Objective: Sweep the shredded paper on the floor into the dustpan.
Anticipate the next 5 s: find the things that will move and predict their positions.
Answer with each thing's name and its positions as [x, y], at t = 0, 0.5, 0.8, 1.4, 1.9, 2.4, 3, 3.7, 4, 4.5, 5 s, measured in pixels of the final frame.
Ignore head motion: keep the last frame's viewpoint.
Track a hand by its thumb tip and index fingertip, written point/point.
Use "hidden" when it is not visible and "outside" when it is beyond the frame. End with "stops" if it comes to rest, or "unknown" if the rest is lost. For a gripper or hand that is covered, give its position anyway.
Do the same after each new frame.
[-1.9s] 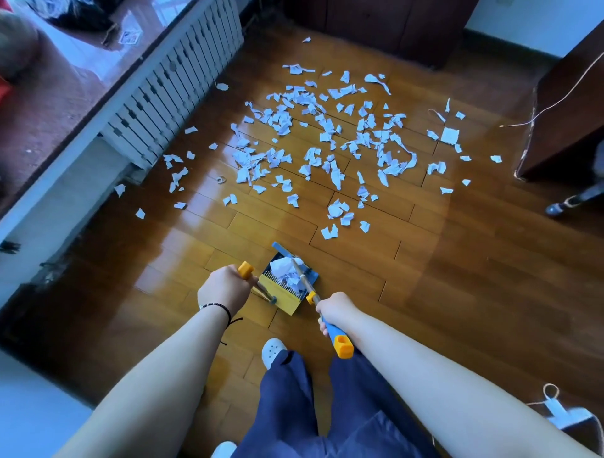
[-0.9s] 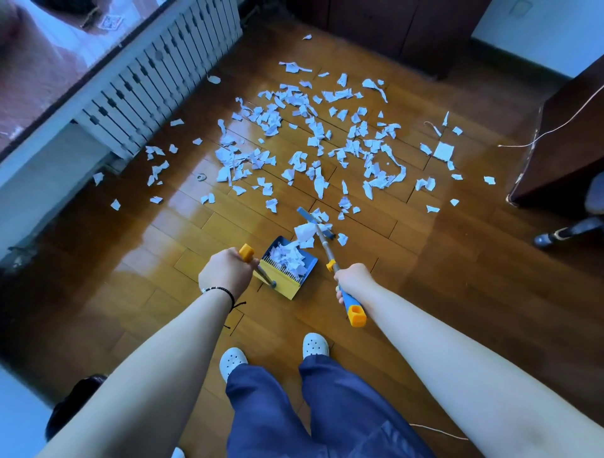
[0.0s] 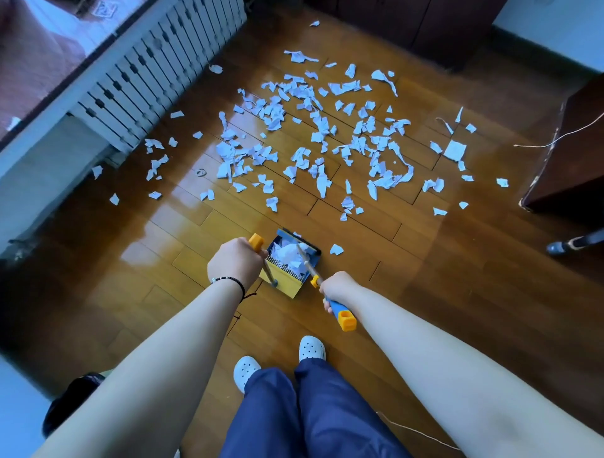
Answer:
blue and yellow long-handled dustpan: [287, 269] [278, 284] [268, 284] [243, 275] [228, 274] [224, 284] [212, 290] [242, 241] [258, 212] [254, 186] [254, 182]
small broom with blue and orange handle: [312, 274] [313, 284] [323, 276] [287, 264] [290, 253] [256, 286] [251, 284] [283, 225] [295, 187] [287, 185] [281, 183]
bunch of white paper scraps: [291, 259] [285, 271] [275, 272] [251, 261] [237, 259] [224, 275] [215, 279] [245, 228] [258, 201] [252, 175] [253, 170]
left hand: [264, 247]/[250, 259] [251, 265]/[236, 278] [236, 269]/[217, 284] [213, 256]/[192, 268] [193, 259]/[174, 273] [197, 260]/[182, 274] [183, 274]/[166, 291] [209, 230]/[198, 248] [223, 207]/[215, 224] [224, 185]/[219, 199] [227, 179]/[223, 198]
right hand: [329, 288]/[323, 294] [328, 308]/[328, 311] [333, 300]/[332, 300] [293, 284]/[286, 285] [297, 277]/[292, 279] [278, 301]/[274, 306] [271, 306]/[271, 308] [301, 244]/[298, 248] [312, 205]/[311, 209] unknown

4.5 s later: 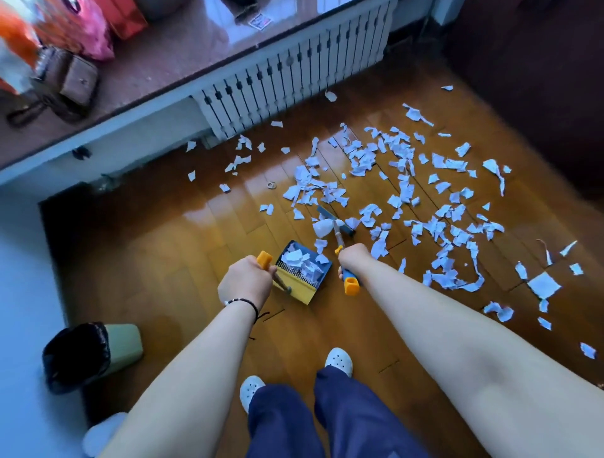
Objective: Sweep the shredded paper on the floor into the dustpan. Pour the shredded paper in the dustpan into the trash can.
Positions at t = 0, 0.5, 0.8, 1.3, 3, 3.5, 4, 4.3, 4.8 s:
blue and yellow long-handled dustpan: [300, 275] [302, 270] [302, 280] [274, 312] outside outside outside outside outside
small broom with blue and orange handle: [334, 284] [329, 275] [323, 277] [305, 304] outside outside outside outside outside
bunch of white paper scraps: [303, 263] [307, 259] [304, 269] [274, 301] outside outside outside outside outside
left hand: [272, 262]/[260, 273] [279, 255]/[265, 273] [279, 267]/[268, 287] [247, 308]/[238, 331] outside outside outside outside outside

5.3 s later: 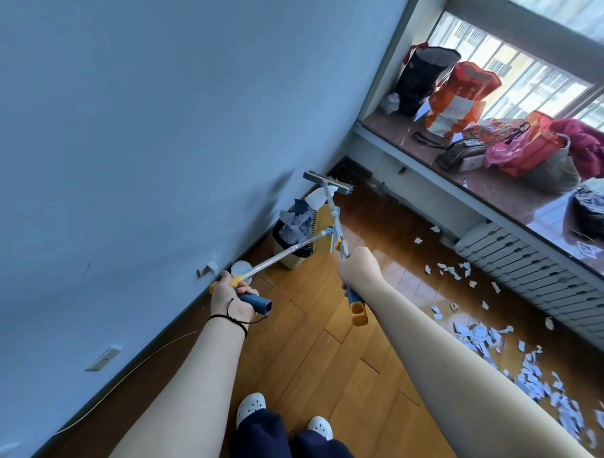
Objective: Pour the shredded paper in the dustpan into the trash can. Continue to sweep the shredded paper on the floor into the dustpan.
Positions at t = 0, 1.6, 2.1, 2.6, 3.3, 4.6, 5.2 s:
blue and yellow long-handled dustpan: [316, 224] [319, 215] [327, 216] [363, 217] [463, 275] [519, 317] [538, 308]
small broom with blue and orange handle: [339, 233] [337, 228] [339, 230] [360, 232] [467, 280] [546, 361] [539, 353]
bunch of white paper scraps: [295, 226] [293, 241] [293, 241] [293, 241] [293, 241] [293, 241] hidden
left hand: [229, 266]/[240, 282] [230, 280]/[238, 288] [231, 273]/[238, 282] [287, 220]/[286, 236] [443, 260]/[425, 275] [515, 298]/[513, 297] [540, 290]/[539, 290]
right hand: [347, 262]/[346, 266] [342, 256]/[342, 257] [344, 256]/[344, 258] [361, 256]/[361, 258] [462, 301]/[460, 298] [548, 375]/[537, 372] [535, 361]/[526, 360]

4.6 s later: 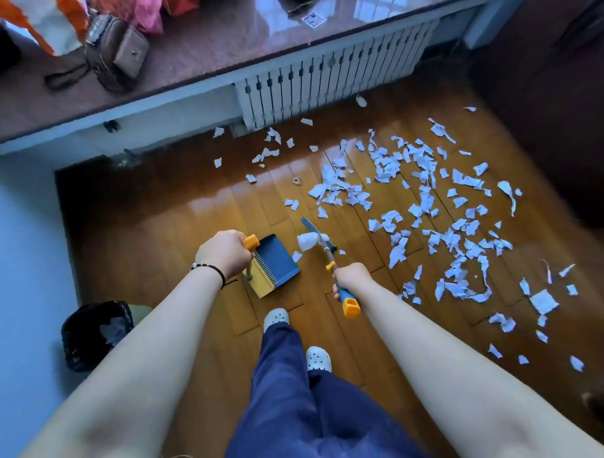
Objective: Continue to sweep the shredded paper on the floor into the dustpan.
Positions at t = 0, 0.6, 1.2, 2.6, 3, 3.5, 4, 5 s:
blue and yellow long-handled dustpan: [270, 266] [281, 220] [272, 214] [234, 211] [235, 188] [265, 147] [276, 128] [266, 128]
small broom with blue and orange handle: [330, 260] [329, 238] [315, 215] [273, 224] [288, 188] [317, 144] [311, 132] [299, 138]
left hand: [249, 250]/[244, 257] [268, 196]/[266, 200] [255, 183]/[245, 184] [206, 198]/[197, 202] [210, 173]/[202, 179] [246, 129]/[238, 135] [259, 110]/[253, 113] [252, 107]/[244, 108]
right hand: [339, 278]/[334, 277] [330, 255]/[327, 257] [320, 233]/[316, 236] [283, 240]/[281, 242] [295, 209]/[292, 212] [322, 159]/[319, 163] [327, 143]/[326, 144] [314, 151]/[314, 151]

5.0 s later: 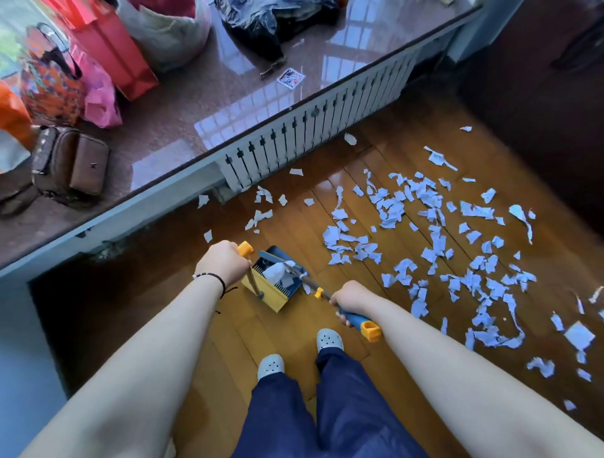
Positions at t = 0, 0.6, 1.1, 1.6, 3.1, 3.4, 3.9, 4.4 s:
blue and yellow long-handled dustpan: [272, 281] [240, 305] [229, 320] [254, 310] [351, 235] [360, 233] [351, 240] [336, 238]
small broom with blue and orange handle: [314, 288] [298, 311] [275, 328] [293, 315] [401, 248] [413, 257] [376, 263] [373, 255]
bunch of white paper scraps: [347, 246] [347, 246] [347, 246] [347, 246] [337, 245] [339, 244] [349, 245] [343, 233]
left hand: [250, 258]/[241, 262] [198, 281]/[188, 283] [204, 293]/[195, 298] [229, 284]/[218, 288] [331, 207]/[322, 210] [342, 207]/[336, 209] [336, 209]/[330, 211] [314, 211]/[303, 216]
right hand: [335, 303]/[336, 307] [308, 333]/[303, 337] [281, 355]/[277, 357] [298, 344]/[295, 347] [414, 273]/[413, 276] [422, 280]/[419, 279] [384, 287]/[383, 290] [380, 283]/[375, 286]

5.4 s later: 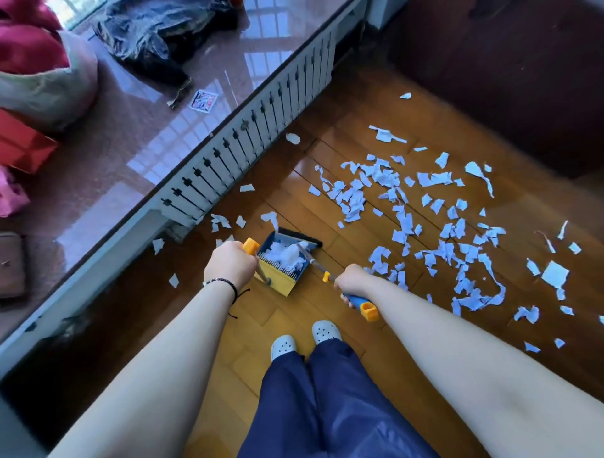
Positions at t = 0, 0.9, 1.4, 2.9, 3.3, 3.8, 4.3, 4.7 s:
blue and yellow long-handled dustpan: [281, 264] [296, 271] [278, 289] [150, 426] [118, 422] [82, 378] [69, 375] [76, 389]
small broom with blue and orange handle: [322, 270] [332, 252] [319, 258] [209, 361] [156, 346] [105, 306] [100, 306] [148, 307]
bunch of white paper scraps: [284, 257] [294, 259] [100, 358] stops
left hand: [254, 252]/[248, 260] [248, 275]/[240, 286] [226, 309]/[221, 320] outside outside [40, 416]/[42, 430] [31, 417]/[27, 436] [33, 417]/[25, 437]
right hand: [340, 284]/[339, 288] [351, 269]/[351, 272] [331, 269]/[327, 278] [229, 373]/[228, 377] [179, 359]/[184, 359] [123, 316]/[126, 317] [113, 312]/[122, 307] [173, 307]/[177, 298]

